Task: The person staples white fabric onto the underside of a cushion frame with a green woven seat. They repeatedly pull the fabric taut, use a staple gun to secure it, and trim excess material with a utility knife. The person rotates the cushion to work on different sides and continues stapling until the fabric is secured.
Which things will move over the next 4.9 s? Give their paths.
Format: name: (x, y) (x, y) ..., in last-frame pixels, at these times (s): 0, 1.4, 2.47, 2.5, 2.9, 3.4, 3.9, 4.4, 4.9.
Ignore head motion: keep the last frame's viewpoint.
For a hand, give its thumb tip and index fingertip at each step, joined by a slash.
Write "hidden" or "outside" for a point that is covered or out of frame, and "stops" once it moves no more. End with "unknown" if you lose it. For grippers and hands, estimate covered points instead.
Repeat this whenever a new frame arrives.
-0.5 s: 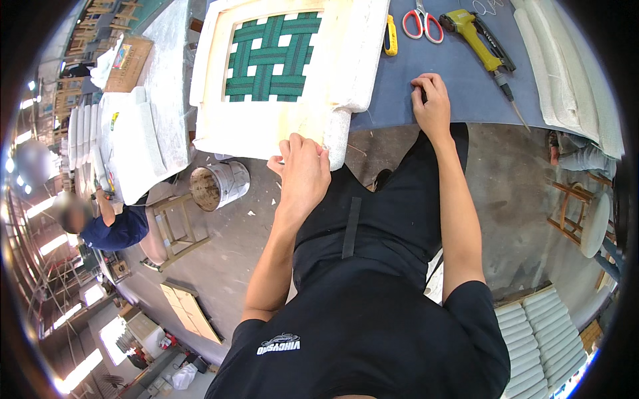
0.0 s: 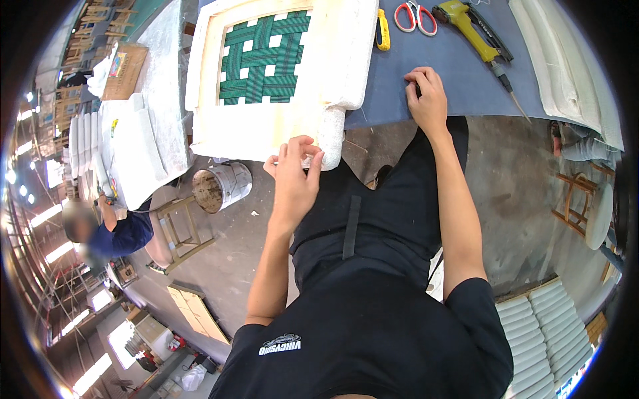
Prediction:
yellow pneumatic staple gun: (471, 32) (471, 32) (471, 32) (471, 32) (477, 34) (473, 152) (399, 149) (396, 147) (411, 127)
left hand: (321, 158)/(315, 147) (369, 119)/(372, 115) (366, 132)/(375, 125) (368, 133)/(376, 127) (373, 129)/(376, 124) (377, 125)/(376, 121) (381, 123)/(381, 122) (378, 124)/(382, 123) (381, 128)/(379, 121)
right hand: (411, 81)/(408, 76) (391, 138)/(389, 124) (465, 74)/(474, 57) (472, 64)/(484, 46) (467, 41)/(478, 16) (455, 169)/(464, 161) (389, 172)/(409, 139) (390, 171)/(399, 156) (444, 161)/(412, 106)

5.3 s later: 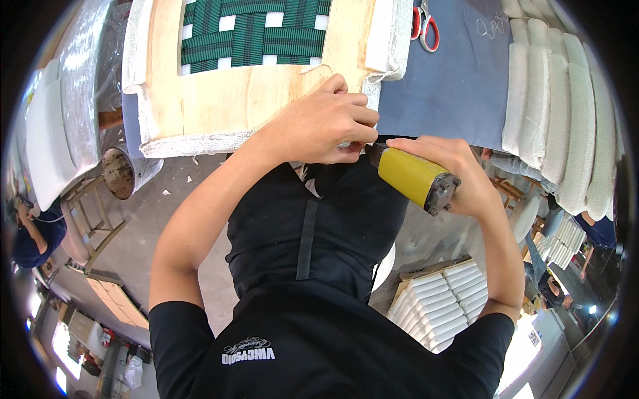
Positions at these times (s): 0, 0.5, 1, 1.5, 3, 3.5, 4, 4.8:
yellow pneumatic staple gun: (415, 178) (416, 173) (424, 183) (423, 235) (413, 226) (349, 209) (322, 207) (374, 210)
left hand: (352, 150)/(352, 143) (353, 150)/(357, 142) (350, 144)/(354, 139) (325, 168)/(308, 137) (256, 174)/(254, 166) (264, 166)/(257, 165) (267, 165)/(262, 164) (260, 185)/(246, 160)
right hand: (423, 193)/(392, 143) (423, 190)/(391, 138) (422, 198)/(413, 148) (411, 245)/(440, 220) (398, 224)/(411, 198) (344, 209)/(330, 177) (322, 216)/(296, 176) (361, 222)/(359, 183)

